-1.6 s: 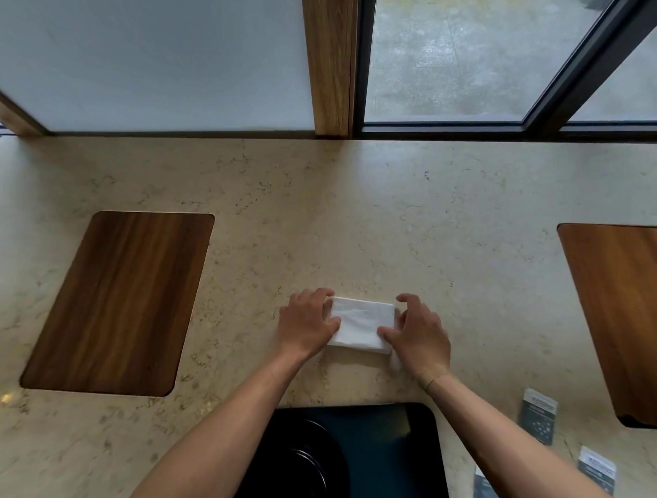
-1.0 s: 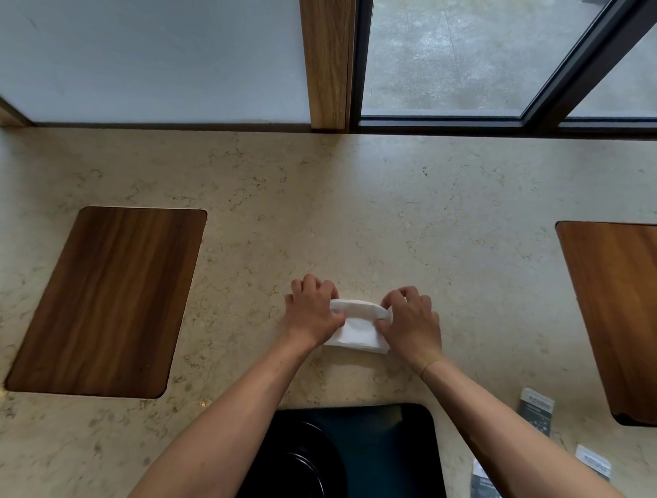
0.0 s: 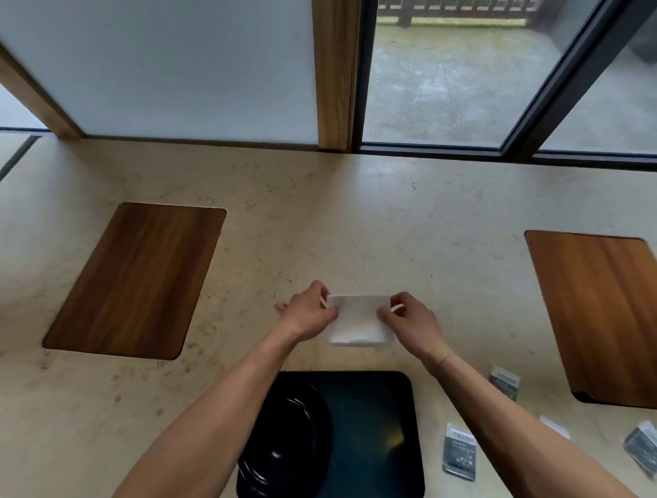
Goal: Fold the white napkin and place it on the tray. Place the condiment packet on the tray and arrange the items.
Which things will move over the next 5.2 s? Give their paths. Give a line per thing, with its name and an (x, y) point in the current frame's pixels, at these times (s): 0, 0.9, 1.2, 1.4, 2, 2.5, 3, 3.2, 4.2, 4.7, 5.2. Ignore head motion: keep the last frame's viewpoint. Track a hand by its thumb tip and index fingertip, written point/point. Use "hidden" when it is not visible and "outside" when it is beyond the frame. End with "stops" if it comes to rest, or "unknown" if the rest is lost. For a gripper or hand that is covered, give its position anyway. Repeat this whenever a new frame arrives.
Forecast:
white folded napkin: (359, 320) (372, 411) (373, 412) (374, 410) (372, 407) (372, 406) (375, 400) stops
grey condiment packet: (460, 453) (460, 453) (460, 453) (460, 453) (460, 453) (460, 453) (460, 453) (460, 453) (467, 454) (465, 450) (514, 392)
grey condiment packet: (555, 427) (555, 427) (555, 427) (555, 427) (555, 427) (555, 427) (555, 427) (552, 430) (536, 444) (536, 448) (605, 440)
left hand: (337, 304)/(328, 295) (336, 392)/(343, 364) (335, 391)/(345, 362) (339, 387)/(347, 359) (342, 388)/(346, 358) (346, 387)/(348, 357) (425, 383)/(422, 360) (463, 409)/(457, 383) (469, 451)/(462, 421) (471, 438)/(465, 427) (509, 388)/(508, 379)
right hand: (380, 305)/(384, 305) (397, 402)/(403, 363) (397, 399)/(405, 357) (396, 396)/(404, 356) (396, 395)/(404, 355) (394, 395)/(404, 355) (479, 391)/(484, 364) (519, 409)/(524, 382) (542, 439)/(552, 425) (549, 440)/(546, 432) (627, 444)/(621, 434)

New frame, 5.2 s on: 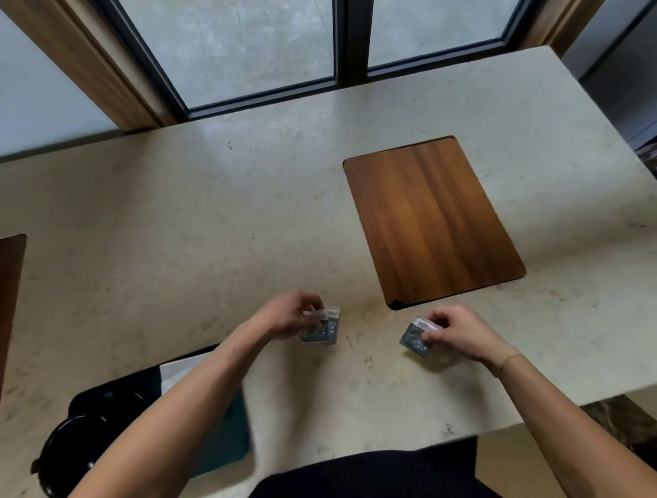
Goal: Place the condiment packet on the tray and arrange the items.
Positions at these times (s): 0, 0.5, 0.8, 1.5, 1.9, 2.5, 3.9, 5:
grey condiment packet: (322, 325) (329, 322) (329, 322) (328, 323) (328, 324) (292, 342) (175, 459) (180, 458)
grey condiment packet: (419, 336) (444, 334) (444, 332) (448, 333) (449, 332) (410, 325) (233, 429) (223, 438)
grey condiment packet: (318, 337) (318, 337) (318, 337) (326, 330) (326, 330) (294, 346) hidden hidden
grey condiment packet: (443, 336) (443, 336) (443, 336) (446, 339) (447, 338) (408, 333) hidden hidden
left hand: (318, 323)/(320, 315) (331, 318)/(335, 294) (329, 315)/(332, 295) (327, 315)/(326, 299) (324, 315)/(322, 303) (288, 340)/(284, 326) (170, 428)/(176, 425) (179, 430)/(180, 417)
right hand: (422, 336)/(422, 328) (442, 337)/(449, 309) (443, 332)/(453, 305) (450, 328)/(463, 315) (451, 328)/(460, 318) (407, 326)/(409, 314) (235, 419)/(227, 414) (221, 427)/(219, 400)

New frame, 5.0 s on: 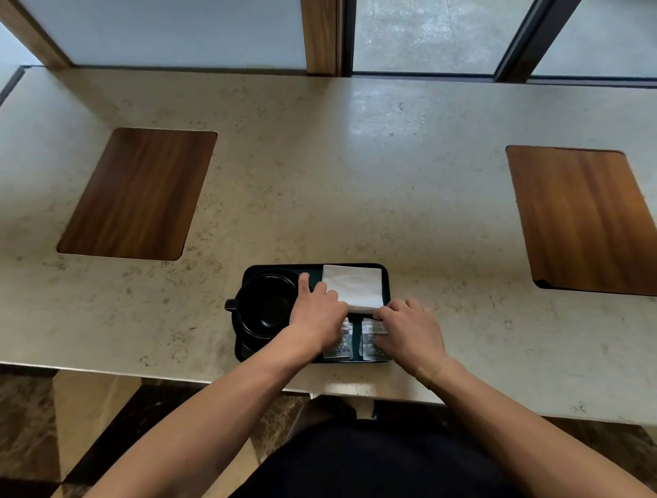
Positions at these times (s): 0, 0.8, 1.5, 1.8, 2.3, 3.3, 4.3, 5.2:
left hand: (339, 320)/(336, 312) (285, 298)/(286, 283) (236, 319)/(232, 300) (235, 315)/(236, 307) (236, 313)/(238, 304) (239, 323)/(231, 298) (242, 289)/(245, 277) (240, 300)/(245, 285)
right hand: (375, 330)/(373, 308) (334, 314)/(336, 290) (312, 304)/(307, 266) (307, 310)/(294, 277) (301, 317)/(301, 287) (309, 302)/(301, 273) (323, 303)/(319, 305) (317, 288)/(311, 290)

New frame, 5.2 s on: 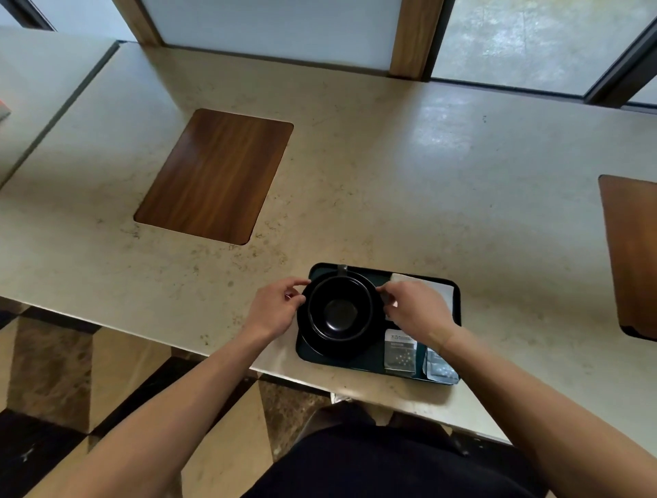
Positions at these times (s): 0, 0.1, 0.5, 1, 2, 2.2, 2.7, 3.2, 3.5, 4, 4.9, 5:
left hand: (306, 295)/(312, 281) (309, 289)/(318, 277) (305, 293)/(303, 282) (301, 310)/(304, 293) (300, 310)/(303, 292) (302, 301)/(307, 284) (306, 293)/(314, 274) (307, 299)/(313, 274) stops
right hand: (387, 296)/(379, 297) (391, 305)/(381, 306) (390, 301)/(380, 284) (382, 311)/(369, 275) (379, 312)/(374, 279) (378, 319)/(379, 288) (376, 327)/(382, 293) (376, 314)/(381, 306) (372, 312)/(378, 305) (369, 311)/(376, 300) (369, 325)/(378, 304) (369, 326)/(378, 305)

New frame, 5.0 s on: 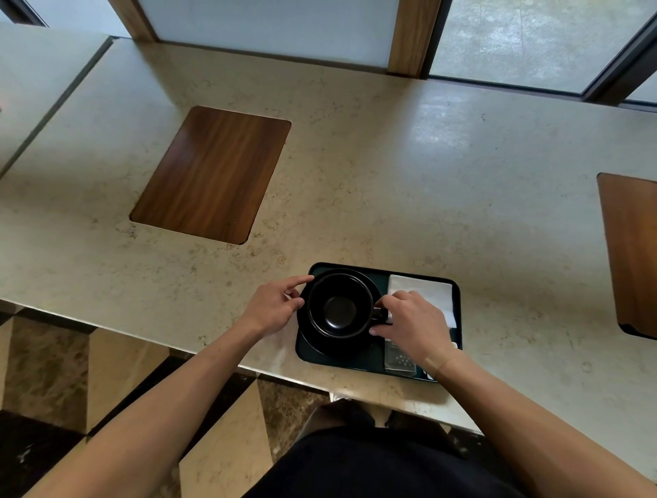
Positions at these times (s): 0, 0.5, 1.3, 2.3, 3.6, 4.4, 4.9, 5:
left hand: (303, 299)/(313, 273) (304, 297)/(309, 273) (417, 295)/(417, 273) (405, 305)/(409, 285) stops
right hand: (368, 326)/(377, 305) (375, 327)/(378, 293) (464, 319)/(468, 292) (429, 317)/(431, 307) (437, 324)/(442, 305) (441, 328)/(447, 303) (442, 328)/(449, 311) (441, 327)/(450, 312)

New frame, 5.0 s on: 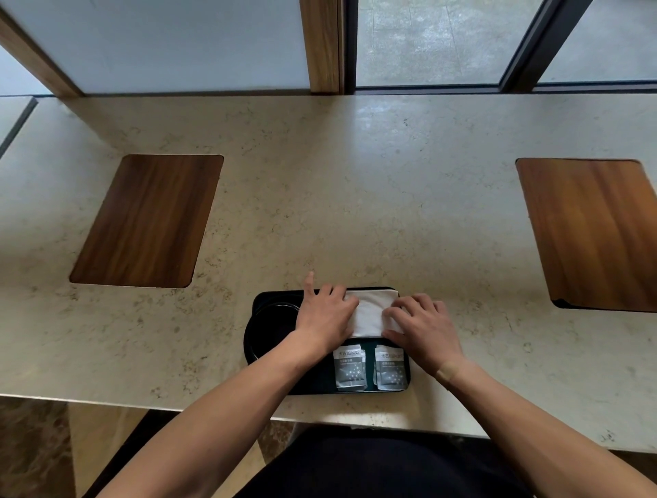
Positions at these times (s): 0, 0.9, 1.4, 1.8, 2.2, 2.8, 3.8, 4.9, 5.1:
left hand: (350, 319)/(350, 299) (351, 325)/(352, 304) (338, 368)/(338, 341) (337, 383)/(339, 339) (335, 385)/(342, 343) (329, 381)/(346, 342) (330, 379)/(345, 344) (344, 373)/(355, 343) (353, 364)/(361, 337)
right hand: (386, 336)/(393, 318) (383, 338)/(387, 320) (375, 378)/(377, 341) (364, 386)/(367, 341) (366, 389)/(365, 343) (367, 390)/(368, 349) (364, 400)/(371, 377) (366, 392)/(374, 370) (396, 363)/(399, 350)

